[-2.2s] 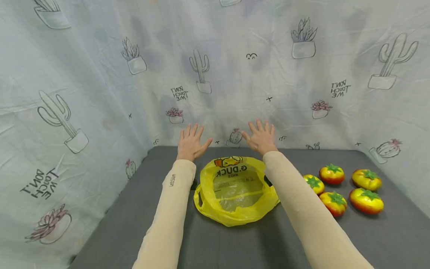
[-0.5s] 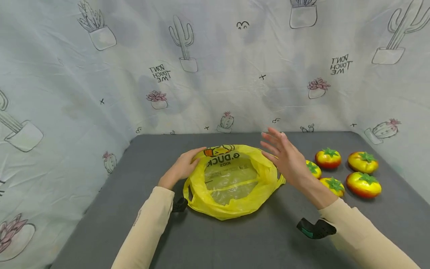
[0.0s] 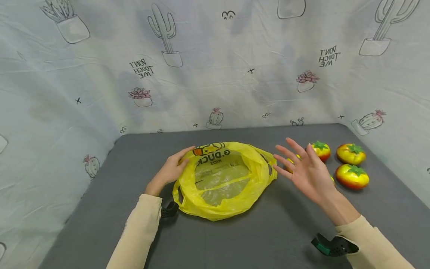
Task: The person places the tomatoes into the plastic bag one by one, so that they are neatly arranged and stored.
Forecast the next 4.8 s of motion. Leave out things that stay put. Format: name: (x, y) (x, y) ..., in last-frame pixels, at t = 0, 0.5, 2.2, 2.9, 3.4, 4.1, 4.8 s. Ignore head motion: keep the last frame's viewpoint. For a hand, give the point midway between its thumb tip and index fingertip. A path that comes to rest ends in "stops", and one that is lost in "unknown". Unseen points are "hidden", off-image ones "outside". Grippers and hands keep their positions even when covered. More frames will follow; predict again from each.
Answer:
yellow-red tomato: (352, 177) (352, 177) (352, 177) (352, 177) (352, 177) (354, 176) (364, 167)
right hand: (296, 142) (333, 148) (391, 169) (375, 168) (362, 169) (359, 172) (368, 164)

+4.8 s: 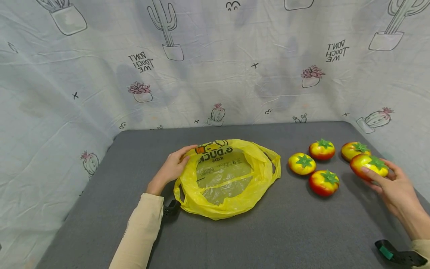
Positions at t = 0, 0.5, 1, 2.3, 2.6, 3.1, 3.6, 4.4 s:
yellow-red tomato: (369, 167) (367, 157) (356, 149) (300, 137) (285, 140) (267, 144) (259, 144) (244, 149)
right hand: (374, 164) (372, 154) (360, 146) (303, 133) (287, 136) (268, 140) (259, 140) (243, 145)

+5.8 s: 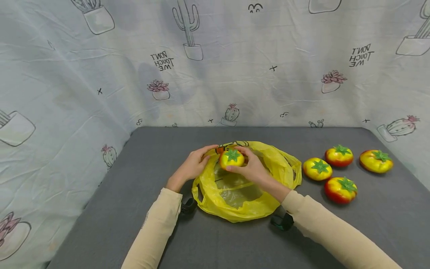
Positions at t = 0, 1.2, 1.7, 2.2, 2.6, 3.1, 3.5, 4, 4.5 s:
yellow-red tomato: (232, 160) (225, 166) stops
right hand: (229, 157) (221, 164) (221, 162) (231, 160) (247, 157) (263, 155) (279, 153) (309, 146) (346, 151)

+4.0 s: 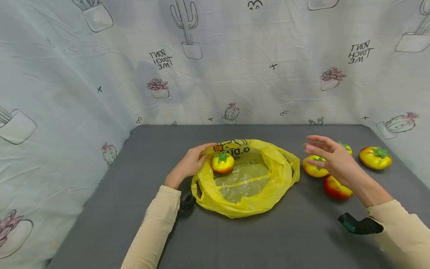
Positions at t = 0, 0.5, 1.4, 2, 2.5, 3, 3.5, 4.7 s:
yellow-red tomato: (339, 188) (339, 188) (339, 188) (340, 186) (340, 186) (343, 180) (339, 169) (283, 161)
right hand: (309, 143) (346, 149) (344, 172) (337, 179) (338, 181) (343, 175) (339, 163) (282, 158)

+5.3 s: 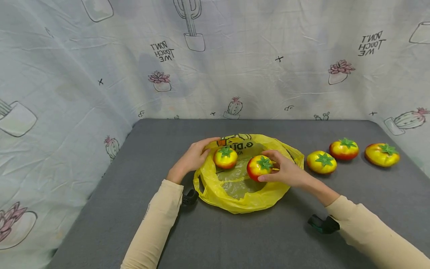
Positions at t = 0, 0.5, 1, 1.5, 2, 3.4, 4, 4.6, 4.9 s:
yellow-red tomato: (260, 168) (249, 173) (240, 176) (231, 180) (229, 181) stops
right hand: (260, 165) (248, 171) (237, 175) (227, 178) (224, 179) (269, 149) (303, 144) (332, 148) (343, 155)

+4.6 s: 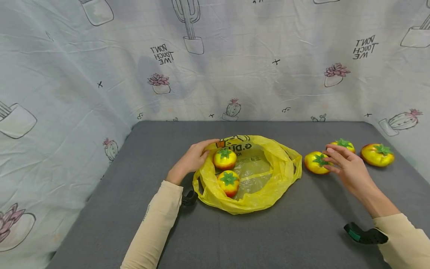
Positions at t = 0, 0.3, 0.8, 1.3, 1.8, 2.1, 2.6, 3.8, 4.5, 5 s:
mostly yellow tomato: (318, 162) (318, 162) (318, 162) (319, 163) (320, 163) (322, 160) (314, 154) (280, 148) (264, 153) (258, 155)
right hand: (329, 148) (339, 155) (328, 159) (319, 158) (319, 159) (321, 156) (313, 150) (280, 143) (263, 149) (256, 152)

